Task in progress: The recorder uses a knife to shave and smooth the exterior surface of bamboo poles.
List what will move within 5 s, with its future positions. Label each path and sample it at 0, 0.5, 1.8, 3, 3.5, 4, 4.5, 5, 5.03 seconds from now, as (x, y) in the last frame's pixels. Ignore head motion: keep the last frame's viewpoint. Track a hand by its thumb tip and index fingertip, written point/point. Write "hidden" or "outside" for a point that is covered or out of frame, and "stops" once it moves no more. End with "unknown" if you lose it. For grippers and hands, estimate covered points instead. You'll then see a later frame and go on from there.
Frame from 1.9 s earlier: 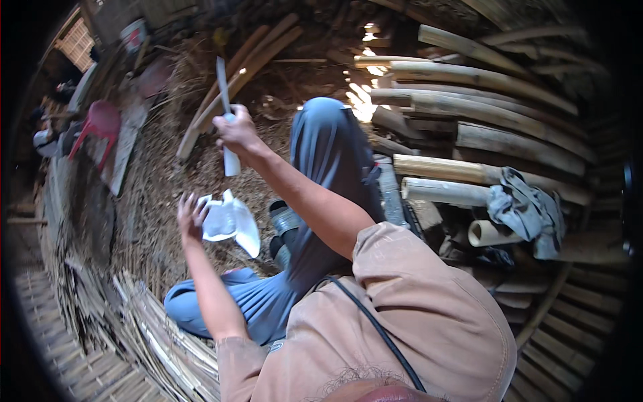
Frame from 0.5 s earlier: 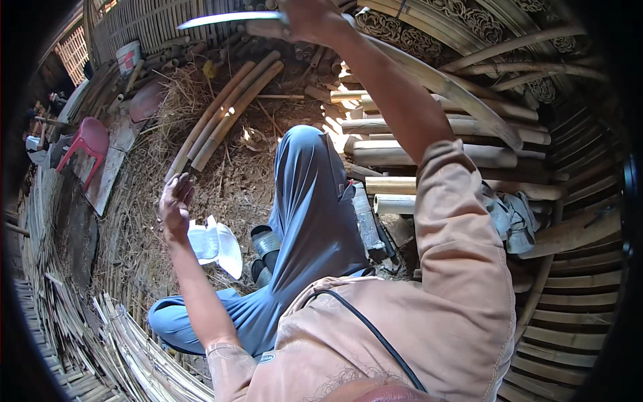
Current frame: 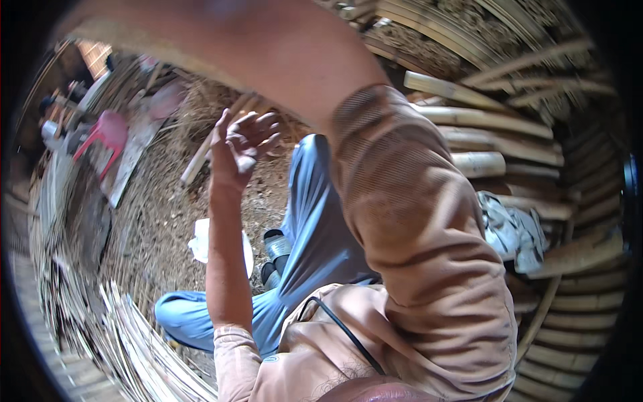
long knife with pale handle: hidden hidden (225, 190) (211, 190) (207, 192) (223, 183) (227, 178) (233, 177) (236, 172)
weathered grey-brown bamboo pole: (252, 60) (102, 100) (155, 237) (175, 202) stops
left hand: (226, 115)/(256, 114) (125, 166)/(152, 130) (108, 267)/(113, 272) (124, 252)/(124, 246) (118, 256)/(119, 250) (115, 256)/(115, 265) (117, 256)/(116, 267) (119, 259)/(118, 260) (120, 258)/(118, 258)

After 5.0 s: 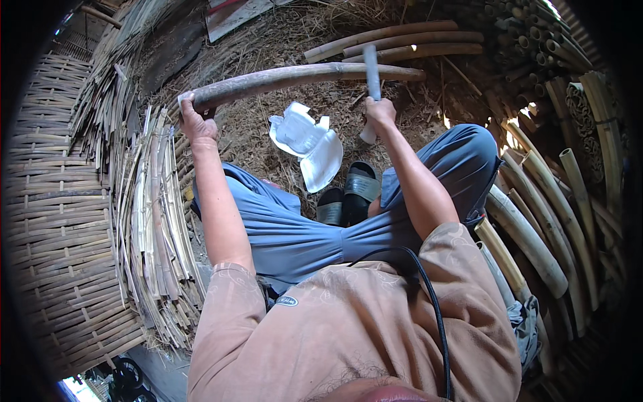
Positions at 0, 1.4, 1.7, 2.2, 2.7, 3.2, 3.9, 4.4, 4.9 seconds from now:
long knife with pale handle: (374, 88) (365, 91) (370, 90) (377, 94) (364, 92) (332, 96) (376, 95) (361, 94) (349, 94)
left hand: (189, 95)/(187, 93) (195, 109)/(192, 95) (193, 111)/(191, 98) (193, 105)/(193, 99) (192, 101)/(192, 98) (194, 99)/(196, 98) (196, 96)/(197, 100) (197, 91)/(192, 108) (198, 90)/(192, 104)
right hand: (361, 98)/(368, 106) (358, 102)/(365, 107) (362, 98)/(368, 107) (365, 100)/(368, 107) (356, 103)/(361, 107) (342, 110)/(345, 110) (365, 104)/(370, 110) (357, 104)/(362, 111) (354, 107)/(361, 110)

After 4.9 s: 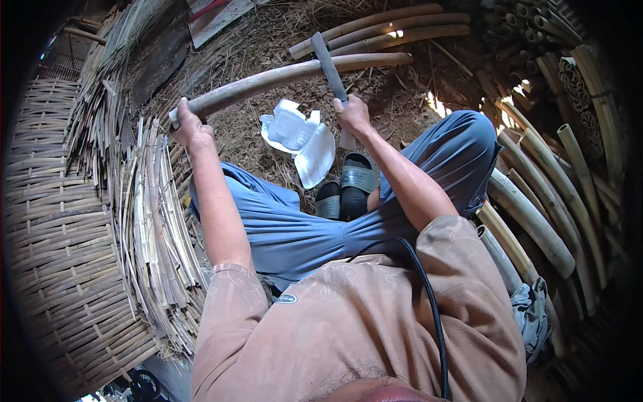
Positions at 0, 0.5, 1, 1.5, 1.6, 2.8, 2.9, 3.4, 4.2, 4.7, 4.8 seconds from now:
long knife with pale handle: (337, 86) (318, 89) (332, 83) (349, 82) (360, 81) (367, 76) (381, 79) (356, 76) (378, 77) (364, 81) (333, 85)
weathered grey-brown bamboo pole: (287, 74) (289, 75) (292, 73) (293, 73) (293, 74) (277, 76) (279, 76) (274, 78) (273, 77) (283, 75) (284, 75)
left hand: (184, 97)/(180, 112) (187, 101)/(185, 116) (179, 104)/(185, 108) (182, 103)/(189, 113) (183, 102)/(189, 114) (185, 94)/(180, 113) (188, 94)/(183, 111) (194, 92)/(192, 105) (186, 94)/(190, 104) (188, 96)/(190, 109) (189, 97)/(187, 115)
right hand: (343, 98)/(350, 101) (328, 103)/(334, 101) (340, 98)/(345, 99) (348, 93)/(354, 95) (358, 90)/(364, 94) (366, 90)/(373, 94) (371, 89)/(376, 98) (354, 91)/(361, 97) (369, 87)/(374, 98) (355, 92)/(361, 101) (342, 97)/(347, 102)

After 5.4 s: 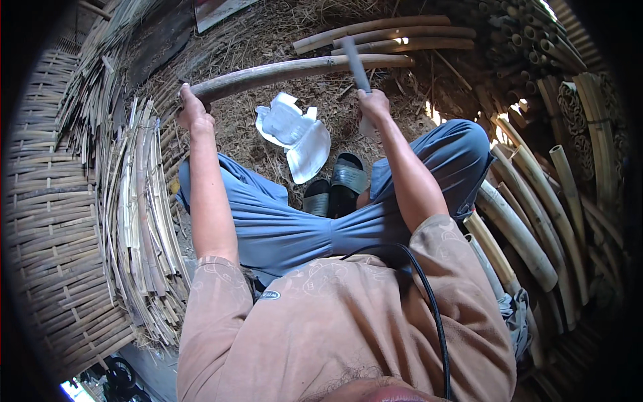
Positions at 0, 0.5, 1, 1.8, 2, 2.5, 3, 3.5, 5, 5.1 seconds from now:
long knife with pale handle: (363, 83) (364, 84) (372, 85) (369, 82) (329, 83) (335, 84) (340, 82) (373, 84) (350, 82) (352, 81)
left hand: (186, 84)/(187, 105) (181, 86)/(192, 95) (183, 81)/(183, 97) (187, 81)/(183, 103) (189, 79)/(184, 100) (183, 81)/(189, 84) (186, 81)/(190, 91) stops
right hand: (359, 90)/(365, 99) (355, 91)/(360, 97) (360, 92)/(365, 98) (359, 91)/(365, 97) (335, 98)/(340, 99) (339, 96)/(345, 98) (343, 93)/(348, 95) (365, 91)/(371, 97) (350, 94)/(357, 96) (354, 94)/(360, 97)

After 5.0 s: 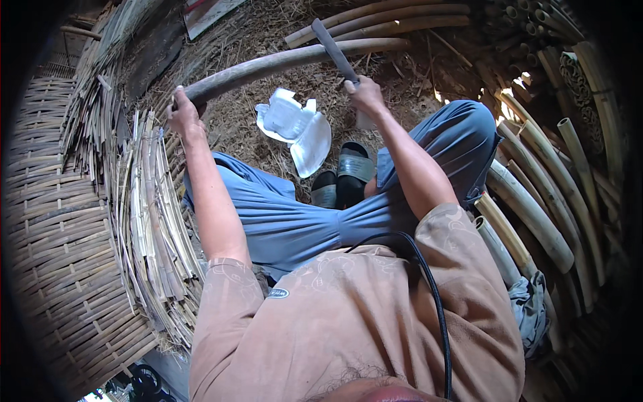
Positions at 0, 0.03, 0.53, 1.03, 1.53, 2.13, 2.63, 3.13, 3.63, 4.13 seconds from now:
long knife with pale handle: (346, 70) (348, 69) (352, 69) (365, 70) (357, 70) (312, 76) (350, 68) (359, 69) (357, 69) (349, 69)
right hand: (347, 82)/(354, 83) (350, 81)/(357, 84) (350, 79)/(358, 84) (354, 79)/(360, 84) (351, 79)/(357, 84) (326, 88)/(332, 86) (350, 81)/(357, 83) stops

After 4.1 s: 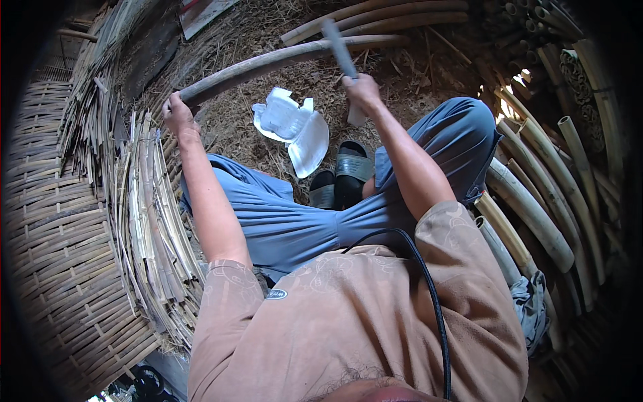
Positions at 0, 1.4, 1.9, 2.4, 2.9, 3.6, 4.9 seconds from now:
long knife with pale handle: (347, 67) (340, 69) (339, 68) (366, 65) (358, 64) (342, 67) (356, 64)
left hand: (174, 92)/(177, 92) (178, 95)/(183, 98) stops
right hand: (345, 79)/(351, 82) (343, 80)/(350, 83) (341, 81)/(348, 83) (359, 75)/(366, 81) (353, 76)/(359, 81) (344, 78)/(352, 79) (355, 77)/(363, 80)

